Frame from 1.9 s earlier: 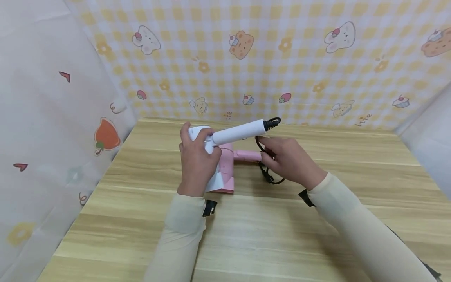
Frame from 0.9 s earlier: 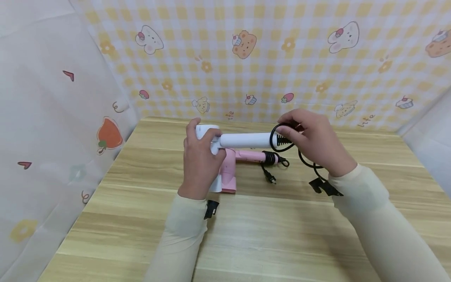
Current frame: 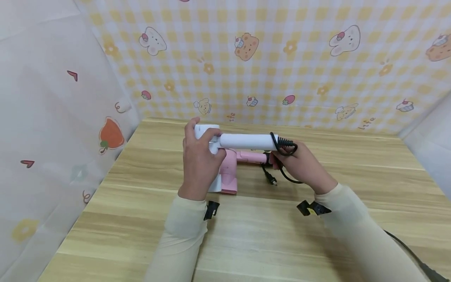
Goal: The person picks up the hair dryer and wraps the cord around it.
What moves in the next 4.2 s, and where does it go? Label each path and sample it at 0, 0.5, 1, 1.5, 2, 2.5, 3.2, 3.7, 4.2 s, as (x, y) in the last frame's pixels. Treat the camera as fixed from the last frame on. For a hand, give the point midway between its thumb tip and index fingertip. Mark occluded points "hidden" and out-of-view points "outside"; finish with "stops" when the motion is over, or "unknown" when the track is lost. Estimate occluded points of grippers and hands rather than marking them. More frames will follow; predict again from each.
right hand: (268, 153) (272, 174) (278, 168) (282, 145) (279, 132) (273, 144) (262, 171) (270, 171) (278, 168)

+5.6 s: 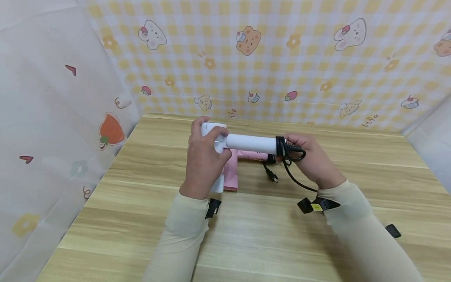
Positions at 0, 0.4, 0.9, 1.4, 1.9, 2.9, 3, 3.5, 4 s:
right hand: (272, 147) (268, 163) (271, 170) (280, 158) (282, 131) (274, 146) (273, 151) (270, 164) (274, 172)

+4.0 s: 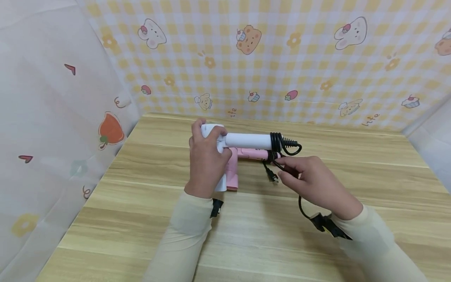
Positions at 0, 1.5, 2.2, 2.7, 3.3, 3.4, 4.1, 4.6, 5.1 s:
right hand: (274, 172) (286, 135) (276, 144) (267, 164) (275, 169) (278, 167) (284, 148) (285, 135) (277, 154)

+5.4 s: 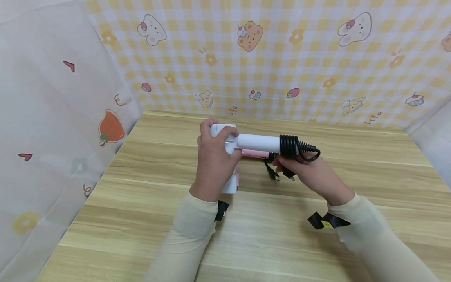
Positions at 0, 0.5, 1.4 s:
white hair dryer with black cord: (242, 142) (252, 145) hidden
left hand: (237, 144) (247, 146) unknown
right hand: (275, 157) (285, 165) unknown

